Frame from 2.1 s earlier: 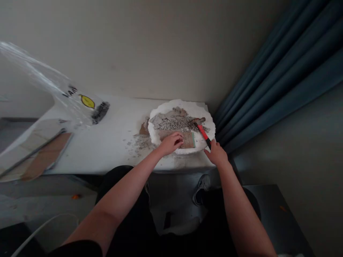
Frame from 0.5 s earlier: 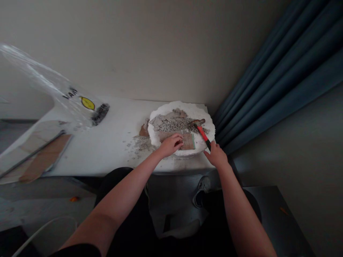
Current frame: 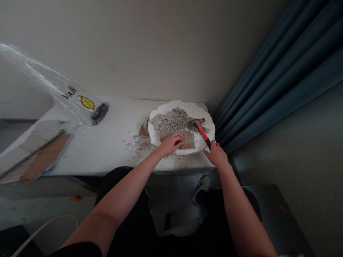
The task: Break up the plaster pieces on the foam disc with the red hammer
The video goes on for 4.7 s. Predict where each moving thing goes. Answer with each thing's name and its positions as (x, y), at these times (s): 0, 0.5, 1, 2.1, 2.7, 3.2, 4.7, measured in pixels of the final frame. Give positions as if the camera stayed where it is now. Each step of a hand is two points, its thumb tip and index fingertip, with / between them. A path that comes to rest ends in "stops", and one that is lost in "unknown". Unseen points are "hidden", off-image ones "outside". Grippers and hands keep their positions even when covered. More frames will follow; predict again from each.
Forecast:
right hand: (204, 150)/(210, 145) (205, 150)/(210, 145) (204, 150)/(210, 145) (200, 145)/(202, 139) (187, 156)/(183, 142) stops

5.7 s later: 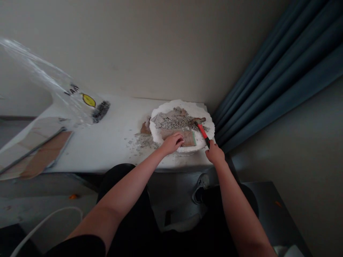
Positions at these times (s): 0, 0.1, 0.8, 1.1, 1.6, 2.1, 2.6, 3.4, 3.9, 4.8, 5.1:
red and black claw hammer: (206, 138) (206, 138) (197, 161) (193, 162) (195, 160) (199, 160) stops
right hand: (207, 150)/(209, 141) (206, 147)/(208, 141) (198, 176)/(200, 158) (196, 175)/(196, 159) (196, 175)/(197, 158) (201, 175)/(202, 161) stops

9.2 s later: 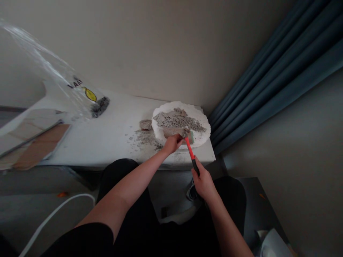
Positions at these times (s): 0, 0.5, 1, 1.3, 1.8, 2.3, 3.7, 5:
red and black claw hammer: (192, 155) (194, 154) (194, 155) (193, 156) (190, 158) (201, 157) stops
left hand: (183, 140)/(182, 141) (182, 141)/(181, 142) (179, 140)/(180, 134) (173, 135)/(176, 129) (155, 132)/(156, 127) (150, 141)/(148, 140) (185, 137)/(185, 138) (184, 138)/(184, 139)
right hand: (193, 169)/(194, 155) (194, 169)/(196, 155) (194, 169)/(196, 154) (192, 170)/(195, 156) (191, 172)/(193, 159) (199, 169)/(201, 159) stops

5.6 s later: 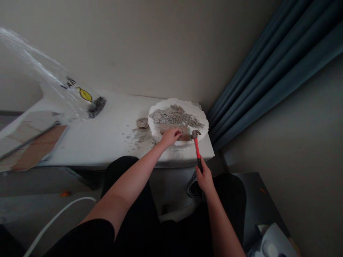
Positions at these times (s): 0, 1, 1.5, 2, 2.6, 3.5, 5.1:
red and black claw hammer: (198, 154) (197, 151) (192, 152) (193, 151) (191, 152) (191, 153) (196, 150)
left hand: (181, 135)/(181, 136) (182, 136)/(182, 136) (182, 136)/(182, 137) (181, 136)/(181, 138) (175, 135)/(179, 131) (174, 137)/(179, 136) (147, 136)/(147, 134)
right hand: (197, 166)/(199, 156) (196, 165)/(198, 150) (193, 164)/(194, 150) (191, 165)/(194, 151) (190, 164)/(192, 151) (191, 166)/(193, 153) (195, 161)/(197, 151)

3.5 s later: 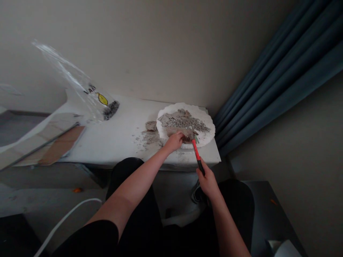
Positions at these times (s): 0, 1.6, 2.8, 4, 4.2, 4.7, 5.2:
left hand: (181, 140)/(186, 140) (155, 139)/(155, 137) (189, 138)/(189, 138) (189, 140)/(188, 133) stops

